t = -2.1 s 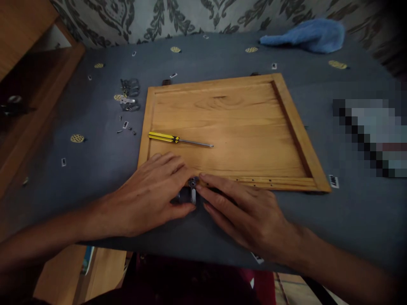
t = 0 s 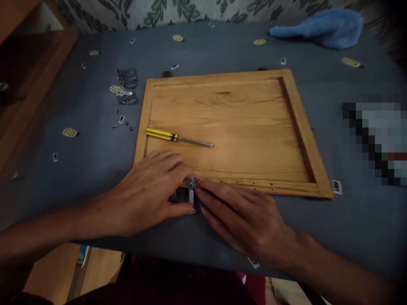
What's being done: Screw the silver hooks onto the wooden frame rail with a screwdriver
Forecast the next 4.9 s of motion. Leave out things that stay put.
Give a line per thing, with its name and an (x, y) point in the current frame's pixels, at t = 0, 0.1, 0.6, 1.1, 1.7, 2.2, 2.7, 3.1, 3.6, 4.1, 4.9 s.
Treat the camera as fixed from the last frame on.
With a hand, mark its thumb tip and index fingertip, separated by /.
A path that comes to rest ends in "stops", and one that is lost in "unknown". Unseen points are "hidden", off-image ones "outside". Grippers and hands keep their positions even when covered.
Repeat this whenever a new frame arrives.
silver four-hook strip: (177, 190) (177, 190) (178, 190) (173, 185) (176, 190) (177, 190) (177, 190) (177, 190) (177, 190) (177, 190) (167, 187)
left hand: (196, 208)/(187, 186) (196, 207)/(187, 185) (195, 208)/(186, 185) (185, 201)/(182, 175) (195, 207)/(189, 185) (196, 206)/(191, 185) (196, 205)/(188, 185) (196, 206)/(188, 186) (195, 204)/(190, 185) (196, 206)/(192, 185) (156, 106)/(146, 117)

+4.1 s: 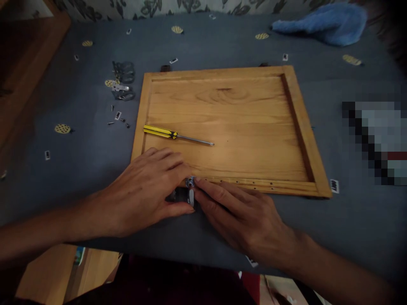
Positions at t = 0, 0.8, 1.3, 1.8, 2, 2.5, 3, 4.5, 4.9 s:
silver four-hook strip: (176, 190) (166, 188) stops
small metal screw: (112, 108) hidden hidden hidden hidden hidden hidden (194, 181) (194, 182)
left hand: (196, 206)/(192, 184) (155, 102)/(144, 114) (115, 75)/(115, 91) (112, 80)/(115, 87) (110, 81)/(113, 87) (109, 92)/(109, 91) (118, 105)/(117, 100) (188, 177)/(190, 181) (188, 178)/(192, 182)
right hand: (207, 205)/(193, 194) (208, 203)/(193, 193) (205, 205)/(192, 193) (208, 204)/(193, 193) (208, 205)/(192, 193) (219, 202)/(192, 192) (218, 199)/(191, 193) (205, 202)/(192, 191) (205, 203)/(192, 192)

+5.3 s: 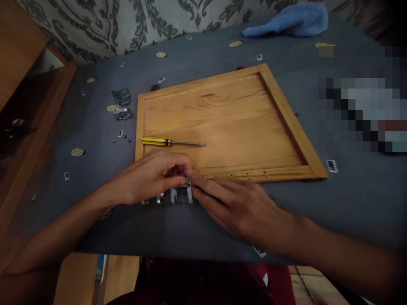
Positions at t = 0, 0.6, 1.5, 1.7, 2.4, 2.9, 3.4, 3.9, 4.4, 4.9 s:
small dark screw: (126, 136) (126, 136) (126, 136) (123, 137) (128, 130) (187, 184) (190, 184) (190, 182) stops
left hand: (186, 179)/(187, 181) (186, 180)/(188, 180) (121, 135)/(121, 129) (128, 138)/(128, 132) (129, 131)/(129, 130) (185, 181)/(185, 184) (186, 183)/(190, 188) (188, 183)/(190, 189) (187, 183)/(190, 187) (191, 174)/(193, 177)
right hand: (204, 198)/(192, 191) (204, 199)/(192, 192) (216, 195)/(192, 190) (214, 195)/(192, 190) (205, 199)/(192, 190) stops

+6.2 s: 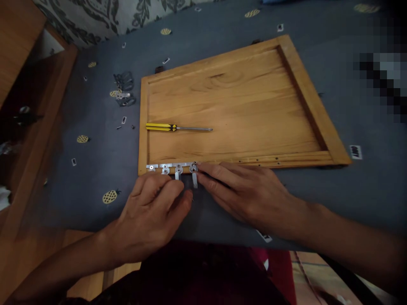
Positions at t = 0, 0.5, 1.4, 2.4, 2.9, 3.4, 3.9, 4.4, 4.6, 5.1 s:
left hand: (181, 202)/(189, 192) (185, 210)/(188, 206) (192, 167)/(183, 172) (197, 165)/(184, 169) (198, 159)/(195, 161) (196, 162)/(191, 165) (193, 163)/(189, 168) (186, 165)/(189, 169) (188, 164)/(190, 167) (185, 163)/(186, 167)

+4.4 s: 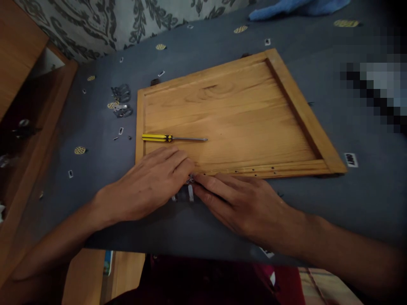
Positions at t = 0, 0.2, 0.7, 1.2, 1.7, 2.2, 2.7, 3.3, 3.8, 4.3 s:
left hand: (182, 177)/(185, 181) (183, 176)/(186, 179) (181, 174)/(182, 178) (184, 177)/(187, 180) (190, 176)/(185, 181) (192, 172)/(193, 175) (189, 180)/(192, 186) (185, 180)/(189, 184) (185, 183)/(189, 189) (188, 170)/(189, 172)

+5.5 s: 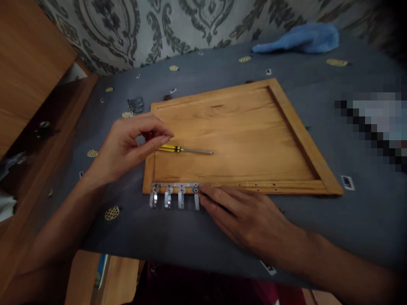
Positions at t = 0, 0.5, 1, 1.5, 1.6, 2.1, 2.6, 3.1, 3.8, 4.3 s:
yellow and black screwdriver: (179, 149) (177, 149) (169, 131) (185, 157) (188, 158) (191, 161) (189, 162) (194, 165) stops
left hand: (170, 138)/(171, 138) (168, 150)/(171, 147) (168, 126)/(162, 120) (207, 151)/(185, 141) (208, 151)/(188, 142) (208, 154)/(191, 145) (207, 156)/(195, 147) (210, 159)/(198, 152) (204, 154)/(214, 133) (197, 164)/(218, 134)

